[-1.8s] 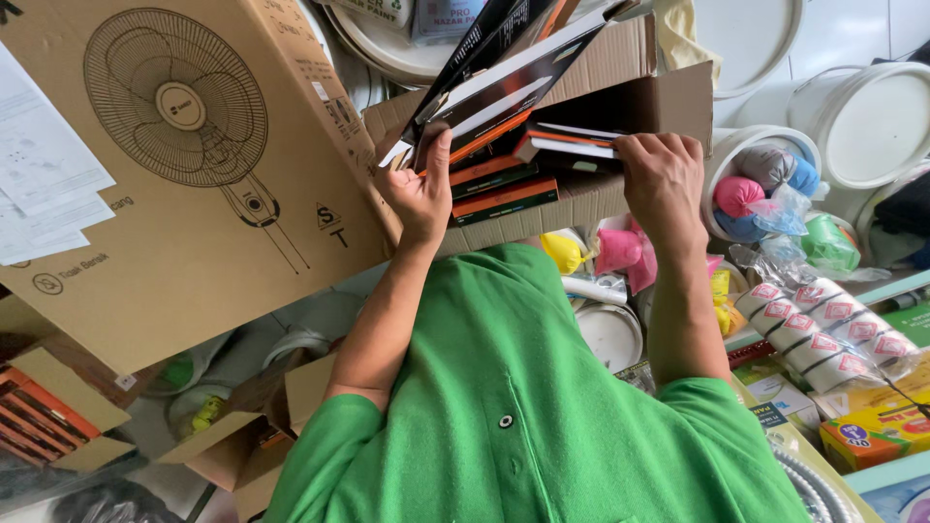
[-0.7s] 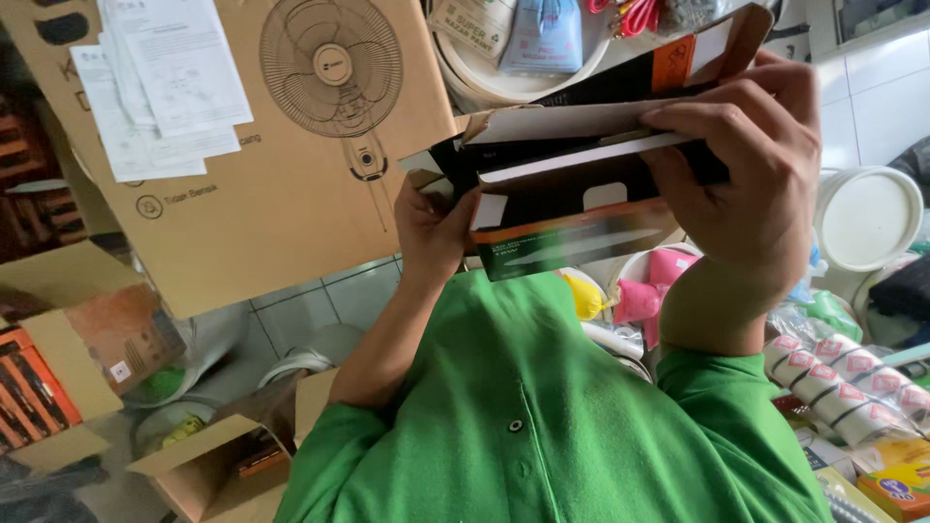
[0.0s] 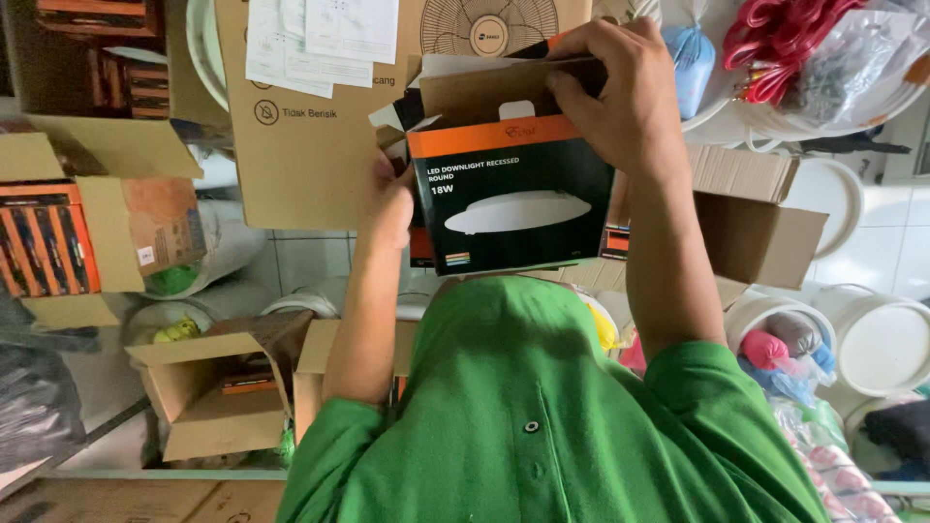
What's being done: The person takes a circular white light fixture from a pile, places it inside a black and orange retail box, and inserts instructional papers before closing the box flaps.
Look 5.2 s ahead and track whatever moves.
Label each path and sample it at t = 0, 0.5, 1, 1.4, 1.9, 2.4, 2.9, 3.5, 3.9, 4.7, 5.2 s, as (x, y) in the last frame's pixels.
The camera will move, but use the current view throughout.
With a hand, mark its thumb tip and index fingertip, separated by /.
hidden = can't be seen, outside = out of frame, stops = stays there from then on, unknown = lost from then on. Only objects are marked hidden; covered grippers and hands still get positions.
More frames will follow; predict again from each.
black and orange downlight box: (511, 189) (455, 142) (404, 55) (408, 50) (419, 44) (388, 7) outside outside (296, 56) (285, 26) (295, 36)
stack of flattened black and orange boxes: (407, 116) (359, 200) (334, 23) stops
left hand: (420, 154)/(404, 148) (368, 110)/(363, 86) (320, 46)/(297, 4) (361, 127)/(308, 32) (395, 157)/(309, 30) (351, 105)/(277, 13) (298, 74)/outside (254, 54)/outside (164, 65)/outside (125, 25)/outside (165, 41)/outside
right hand: (562, 82)/(563, 59) (495, 24)/(497, 7) outside (458, 103)/(510, 33) (484, 97)/(519, 37) (422, 152)/(459, 57) (436, 102)/(484, 42) (422, 85)/(489, 15) (401, 127)/(481, 42) (422, 49)/(451, 14) (425, 83)/(473, 47)

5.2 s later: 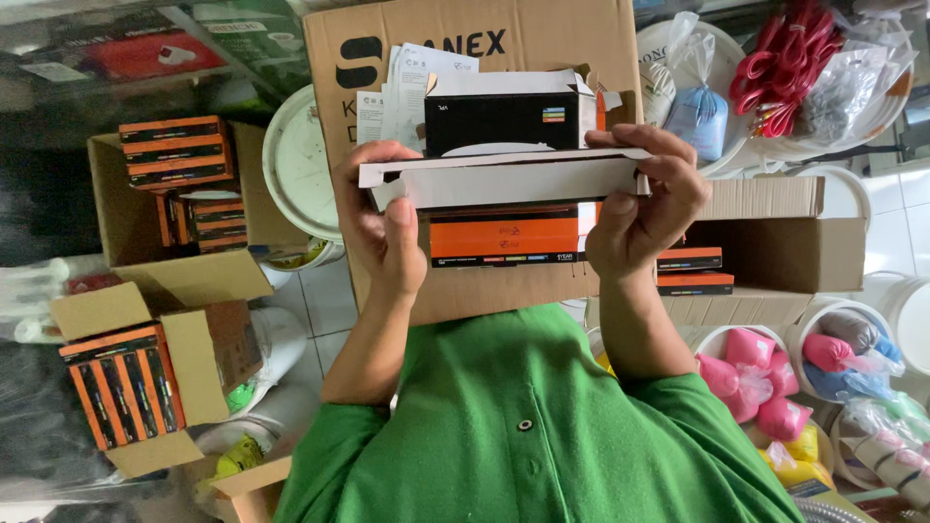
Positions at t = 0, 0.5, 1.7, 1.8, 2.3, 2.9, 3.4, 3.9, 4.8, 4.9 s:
black and orange downlight box: (504, 179) (504, 203) (501, 224) (503, 222) (515, 208) (511, 207) (517, 208) (514, 215) (525, 214) (524, 216)
left hand: (404, 203)/(383, 150) (392, 235)/(369, 172) (370, 216)/(373, 206) (386, 238)/(404, 222) (420, 235)/(427, 224) (426, 229)/(431, 213) (444, 228)/(438, 214) (428, 228)/(423, 219) (424, 213)/(378, 182) (422, 215)/(403, 188)
right hand: (621, 194)/(651, 160) (602, 213)/(631, 185) (601, 265)/(599, 244) (608, 250)/(606, 231) (650, 229)/(621, 205) (641, 211)/(640, 206) (638, 206)/(638, 204) (611, 207)/(608, 202) (629, 218)/(664, 196) (629, 216)/(649, 205)

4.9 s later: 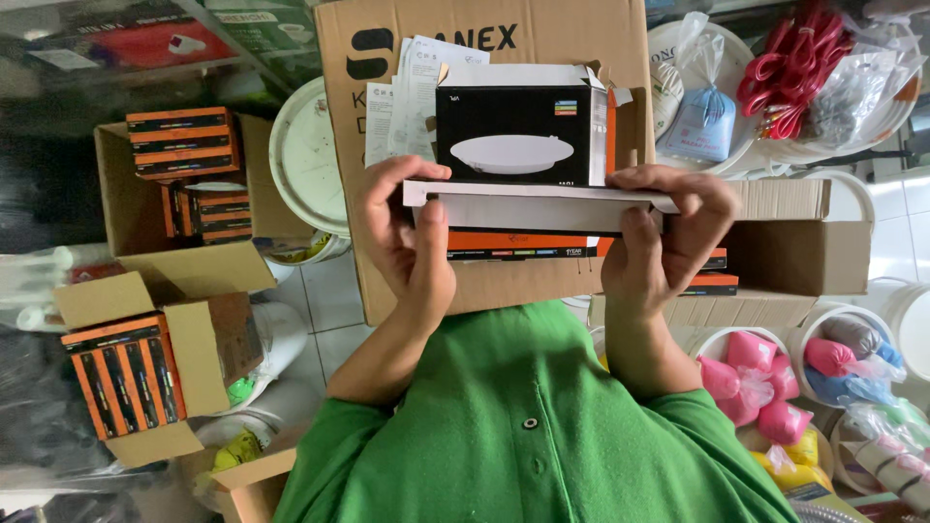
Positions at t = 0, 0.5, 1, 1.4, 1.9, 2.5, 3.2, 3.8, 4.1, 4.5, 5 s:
black and orange downlight box: (535, 206) (531, 174) (525, 175) (482, 143) (291, 169) (318, 189) (306, 187) (336, 224) (349, 238) (357, 243) (353, 244)
left hand: (433, 203)/(415, 175) (430, 174)/(422, 146) (415, 187)/(425, 160) (369, 176)/(367, 126) (183, 207)/(176, 145) (221, 169)/(240, 121) (210, 170)/(239, 141) (250, 186)/(283, 165) (264, 198)/(293, 177) (258, 208)/(297, 176) (259, 208)/(298, 184)
right hand: (641, 208)/(661, 197) (645, 172)/(645, 141) (648, 171)/(651, 104) (598, 157)/(594, 102) (409, 181)/(415, 129) (403, 234)/(422, 194) (387, 234)/(419, 198) (407, 288)/(431, 251) (422, 299)/(439, 261) stops

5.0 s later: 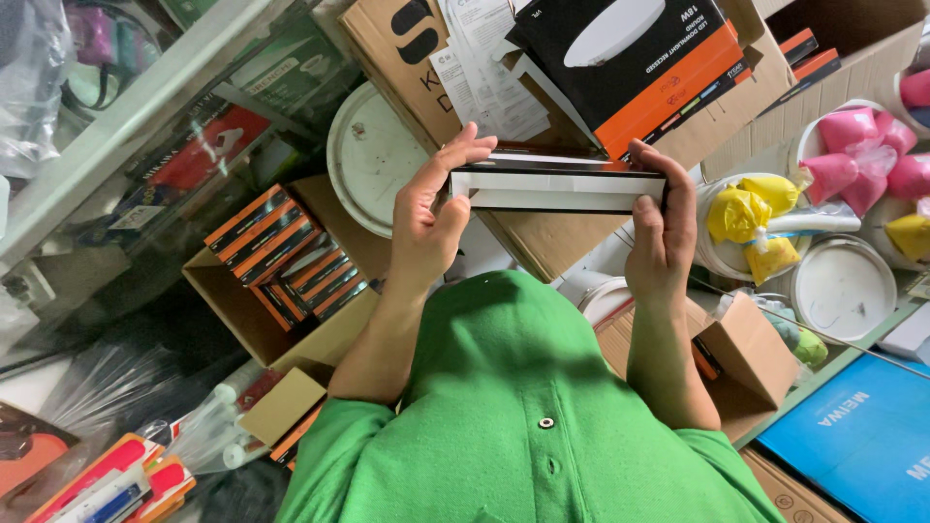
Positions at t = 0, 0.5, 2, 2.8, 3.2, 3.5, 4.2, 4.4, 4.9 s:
black and orange downlight box: (557, 186) (559, 183) (572, 177) (572, 183) (572, 182) (573, 181) (574, 182) (574, 181) (577, 175)
left hand: (456, 204)/(489, 156) (457, 199)/(489, 149) (512, 194)/(501, 161) (511, 202)/(504, 170) (511, 205)/(504, 173) (514, 202)/(507, 170) (510, 198)/(505, 166) (510, 197)/(505, 164) (508, 192)/(510, 158)
right hand: (646, 203)/(647, 155) (646, 201)/(649, 155) (663, 195)/(667, 136) (667, 194)/(667, 149) (671, 193)/(668, 145) (673, 192)/(666, 155) (670, 201)/(663, 157) (673, 197)/(664, 157) (678, 188)/(667, 155)

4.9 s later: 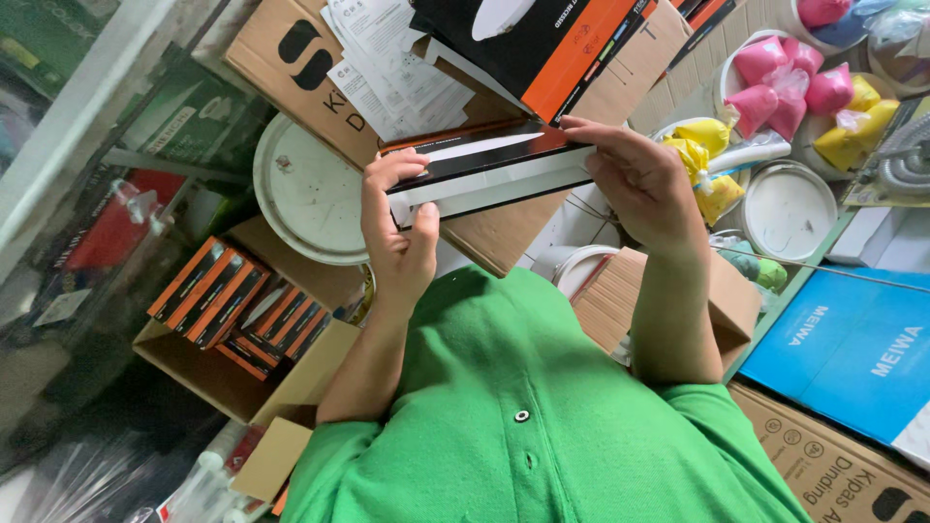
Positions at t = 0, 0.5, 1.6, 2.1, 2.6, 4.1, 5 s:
black and orange downlight box: (490, 171) (494, 171) (513, 173) (525, 174) (517, 190) (491, 183) (371, 226)
left hand: (425, 205)/(417, 171) (400, 213)/(419, 162) (376, 188)/(408, 116) (396, 203)/(426, 134) (404, 194)/(430, 151) (381, 195)/(406, 182) (315, 264)/(267, 230)
right hand: (591, 162)/(572, 133) (543, 206)/(573, 108) (548, 201)/(593, 131) (561, 197)/(615, 128) (550, 203)/(620, 135) (599, 152)/(561, 154) (468, 168)/(482, 127)

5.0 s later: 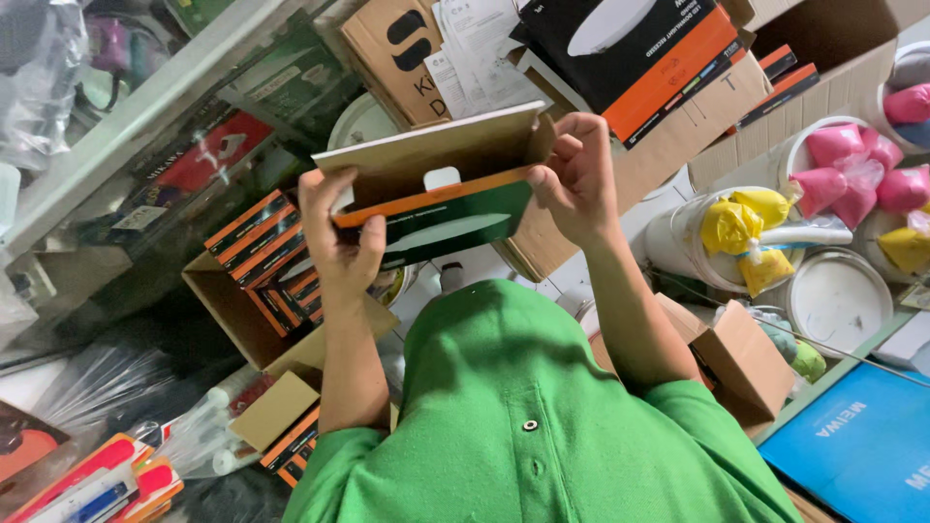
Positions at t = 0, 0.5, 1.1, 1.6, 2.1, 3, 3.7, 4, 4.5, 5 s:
black and orange downlight box: (436, 196) (350, 176) (363, 173) (465, 176) (556, 169) (571, 192) (579, 209) (580, 209) (555, 199) (545, 198)
white instruction sheet: (487, 51) (487, 51) (478, 49) (623, 79) (735, 215) hidden hidden hidden hidden hidden
left hand: (379, 217)/(347, 175) (294, 205)/(245, 167) (306, 206)/(260, 166) (425, 209)/(377, 159) (502, 214)/(477, 163) (512, 230)/(492, 192) (514, 239)/(493, 196) (515, 236)/(494, 190) (529, 244)/(536, 214) (514, 237)/(518, 229)
right hand: (536, 165)/(558, 131) (493, 118)/(500, 84) (521, 70)/(521, 63) (719, 119)/(733, 118) (784, 238)/(813, 246) (576, 236)/(576, 208) (572, 258)/(567, 241) (580, 247)/(567, 228) (563, 248)/(551, 233) (556, 234)/(555, 222)

